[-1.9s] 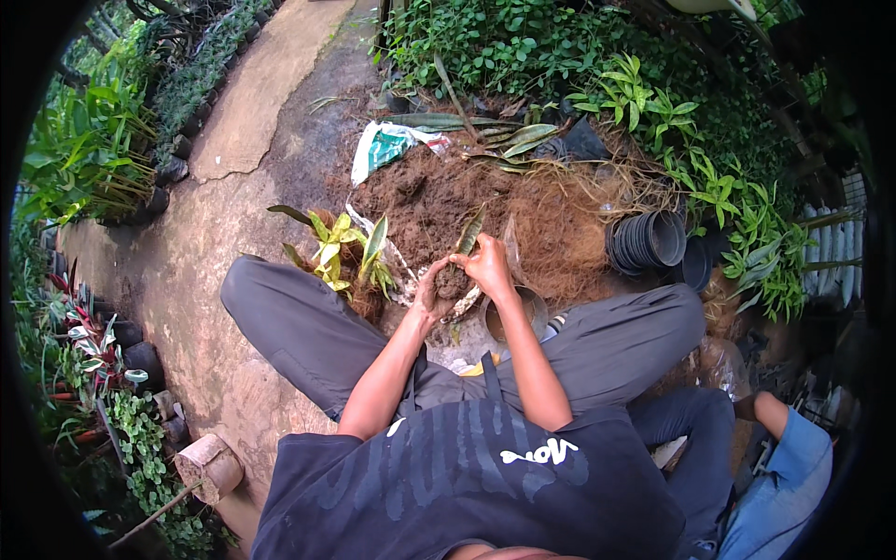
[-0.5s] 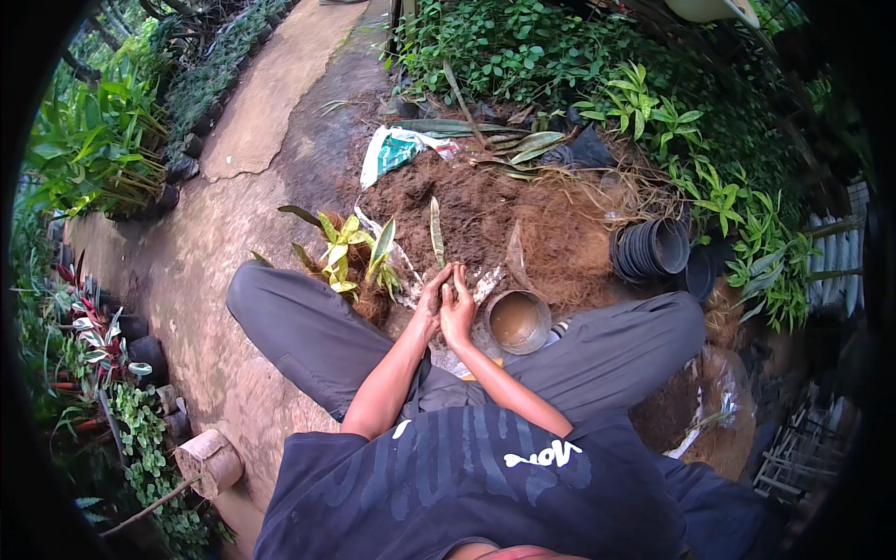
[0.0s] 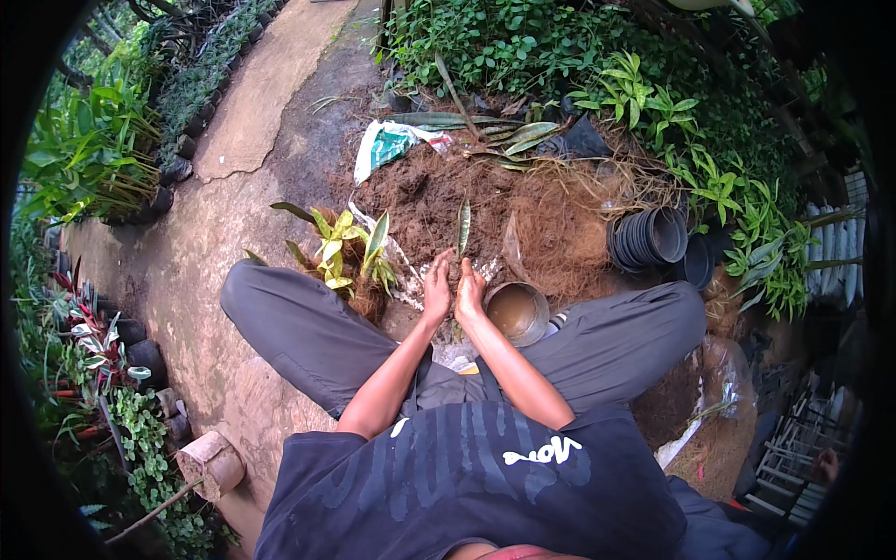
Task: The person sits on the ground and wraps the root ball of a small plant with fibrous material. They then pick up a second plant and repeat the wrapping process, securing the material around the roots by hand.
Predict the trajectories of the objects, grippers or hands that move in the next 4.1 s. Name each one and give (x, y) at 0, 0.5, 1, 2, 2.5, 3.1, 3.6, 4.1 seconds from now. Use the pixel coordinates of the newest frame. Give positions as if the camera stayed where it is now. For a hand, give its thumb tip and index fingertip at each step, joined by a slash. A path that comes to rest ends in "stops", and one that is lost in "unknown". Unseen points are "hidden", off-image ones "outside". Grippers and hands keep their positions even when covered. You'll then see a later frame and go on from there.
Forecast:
single-leaf snake plant with soil root ball: (459, 262) (462, 256) (456, 267) (464, 254) (459, 261) (472, 261) (437, 265) (450, 267)
left hand: (444, 263)/(451, 253) (459, 265)/(459, 260) (452, 265)/(451, 266) (464, 273)/(469, 263) (462, 276)/(466, 271) (462, 267)/(463, 249) (421, 256)/(431, 252) (436, 257)/(448, 255)
right hand: (467, 257)/(457, 272) (470, 251)/(457, 250) (480, 252)/(442, 258) (470, 252)/(452, 254) (461, 265)/(451, 269) (479, 254)/(464, 252) (461, 250)/(457, 253) (463, 246)/(475, 244)

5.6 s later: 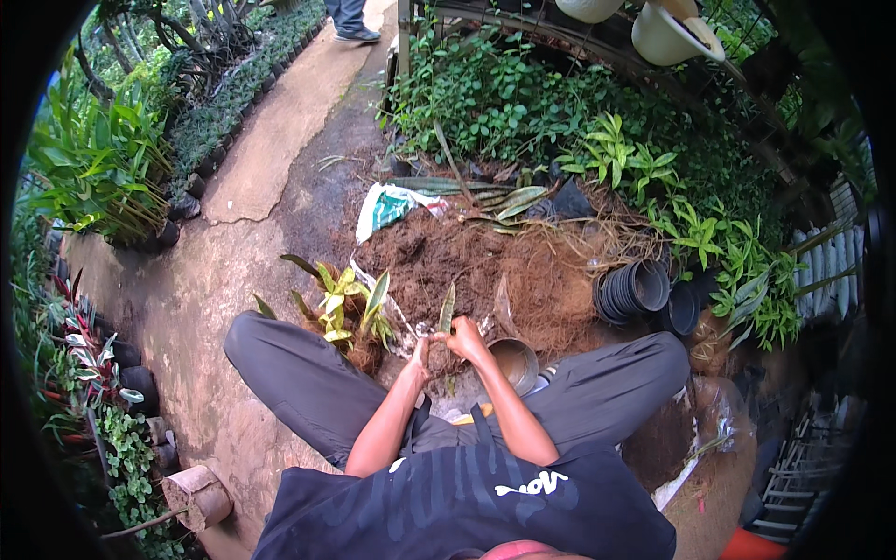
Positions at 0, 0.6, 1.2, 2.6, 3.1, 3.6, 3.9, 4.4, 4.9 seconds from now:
single-leaf snake plant with soil root ball: (441, 343) (433, 329) (424, 321) (425, 320) (428, 320) (432, 320) (447, 325) (455, 311) (445, 317)
left hand: (437, 336)/(449, 337) (424, 319)/(437, 319) (417, 318)/(425, 316) (424, 314)/(432, 315) (427, 316)/(433, 316) (431, 315)/(436, 314) (440, 320)/(445, 317) (453, 322)/(457, 304) (462, 333)/(462, 324)
right hand: (436, 338)/(449, 336) (448, 322)/(452, 315) (425, 314)/(439, 312) (427, 339)/(437, 327) (435, 332)/(439, 327) (439, 325)/(443, 324) (455, 319)/(446, 316) (463, 314)/(453, 312) (455, 322)/(444, 322)

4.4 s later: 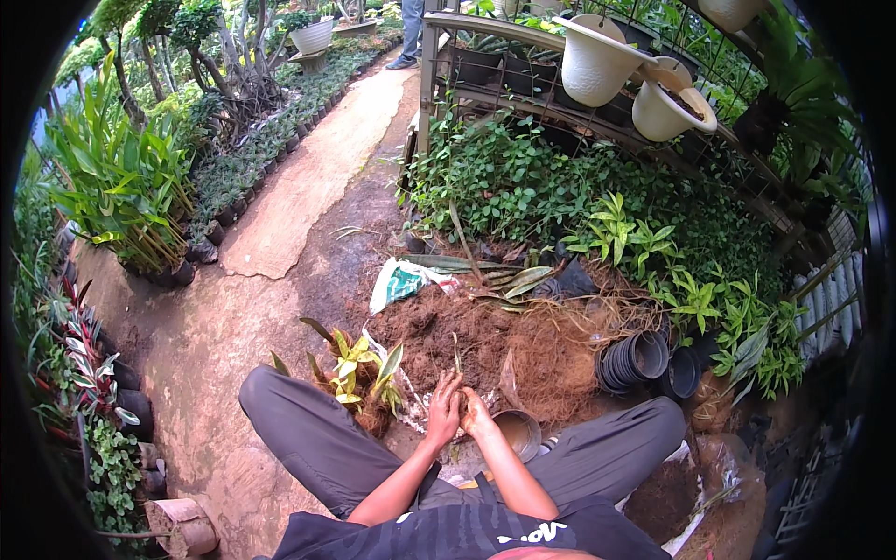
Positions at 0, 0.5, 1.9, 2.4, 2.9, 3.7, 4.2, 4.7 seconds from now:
single-leaf snake plant with soil root ball: (458, 384) (448, 389) (475, 376) (437, 384) (428, 389) (436, 389) (432, 389) (430, 377)
bunch of brown coconut fiber: hidden hidden hidden hidden (550, 355) (594, 328) (561, 346) (486, 362)
left hand: (456, 394)/(460, 378) (465, 404)/(465, 396) (444, 382)/(443, 369) (420, 380)/(438, 377) (415, 381)/(431, 380) (424, 382)/(439, 380) (420, 381)/(435, 379) (413, 377)/(430, 369)
right hand: (465, 387)/(455, 385) (457, 394)/(446, 393) (486, 369)/(471, 366) (451, 379)/(447, 376) (548, 362)/(561, 358) (617, 334)/(629, 323) (571, 357)/(586, 349) (499, 368)/(510, 356)

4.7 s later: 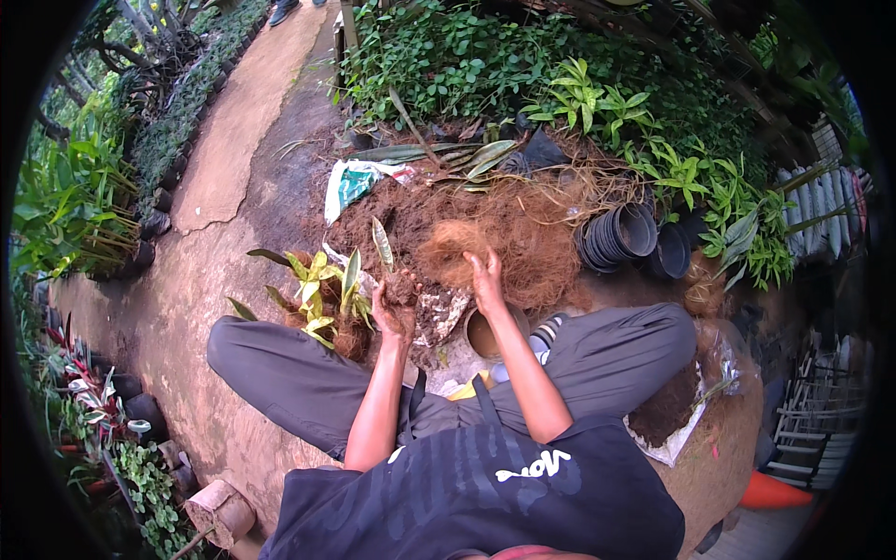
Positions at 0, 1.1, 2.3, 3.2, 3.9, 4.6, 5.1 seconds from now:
single-leaf snake plant with soil root ball: (396, 280) (418, 265) (436, 264) (401, 274) (390, 275) (433, 271) (416, 276)
bunch of brown coconut fiber: (454, 252) (423, 299) (437, 289) (417, 296) (402, 290) (431, 296) (420, 296)
left hand: (378, 284)/(395, 271) (399, 290)/(413, 272) (433, 290)/(432, 284) (424, 299)/(416, 284) (413, 295)/(398, 277) (449, 314)/(432, 280) (441, 305)/(425, 280)
right hand: (469, 256)/(479, 240) (432, 277)/(423, 265) (460, 270)/(444, 262) (429, 286)/(424, 270) (408, 299)/(408, 282) (429, 270)/(440, 263) (420, 283)/(424, 274)

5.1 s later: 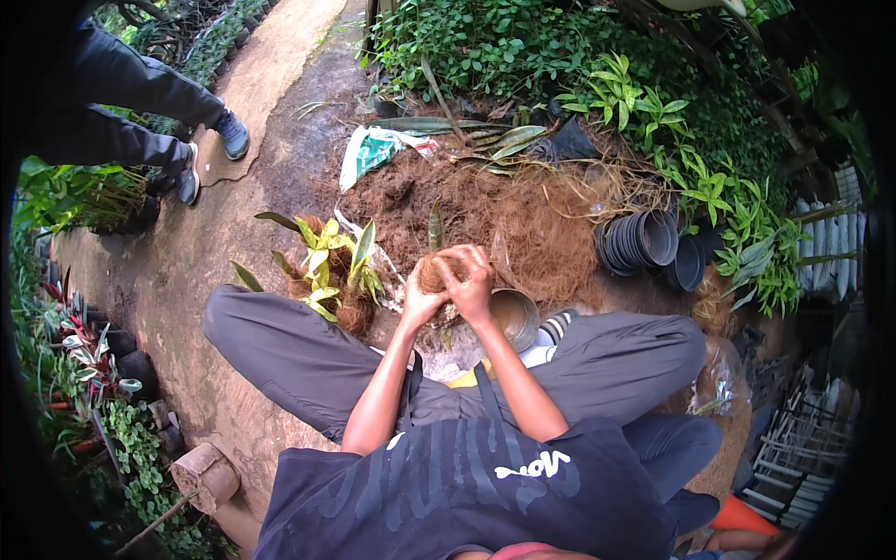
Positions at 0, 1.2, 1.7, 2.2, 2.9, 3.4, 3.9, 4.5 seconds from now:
single-leaf snake plant with soil root ball: (435, 255) (414, 254) (414, 255) (401, 270) (417, 249) (420, 246) (427, 252) (421, 255)
left hand: (456, 287)/(442, 259) (402, 265)/(417, 261) (406, 263)/(419, 255) (407, 259)/(413, 254) (437, 274)/(438, 259) (422, 266)/(435, 263) (435, 269)/(430, 257) (412, 264)/(421, 263)
right hand: (440, 263)/(445, 255) (427, 280)/(427, 264) (421, 288)/(426, 257) (425, 289)/(442, 275) (447, 265)/(457, 249) (459, 260)/(463, 252) (455, 259)/(470, 253) (459, 258)/(460, 251)

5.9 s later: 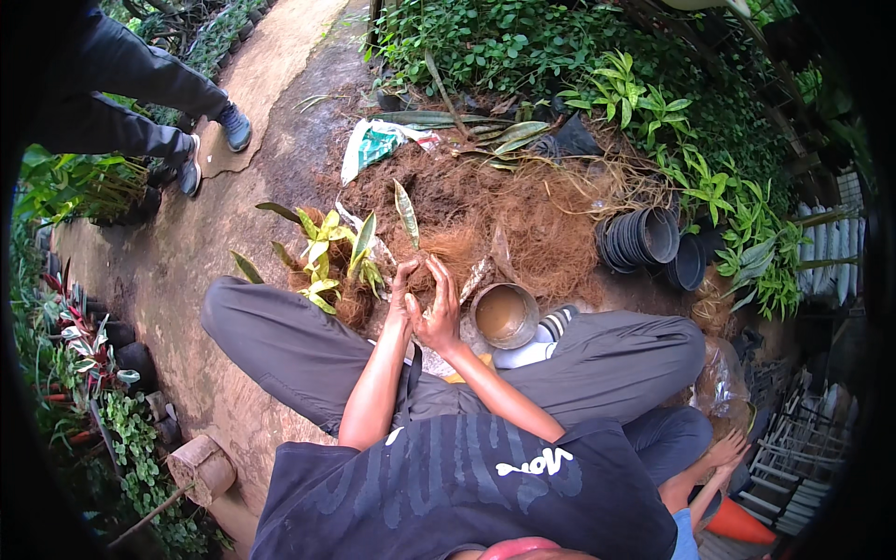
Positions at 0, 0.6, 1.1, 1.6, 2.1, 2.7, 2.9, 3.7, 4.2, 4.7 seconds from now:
single-leaf snake plant with soil root ball: (417, 252) (415, 255) (418, 253) (413, 249) (424, 243) (449, 239) (425, 246) (411, 222) (389, 265) (392, 265)
bunch of brown coconut fiber: (434, 266) (434, 266) (432, 270) (432, 273) (426, 266) (454, 271) (438, 279) (427, 261) (410, 292) (421, 291)
left hand: (404, 264)/(419, 261) (405, 262)/(420, 263) (413, 264)/(418, 262) (415, 258)/(413, 252) (429, 265)/(426, 254) (416, 252)/(426, 245) (435, 261)/(442, 254) (382, 249)/(410, 233) (406, 269)/(421, 250) (407, 261)/(422, 261)
right hand: (411, 295)/(433, 263) (414, 290)/(439, 265) (427, 273)/(441, 267) (442, 266)/(454, 249) (441, 264)/(436, 248) (473, 252)/(461, 247) (451, 257)/(442, 254) (445, 240)/(433, 229) (413, 274)/(416, 261) (416, 317)/(429, 289)

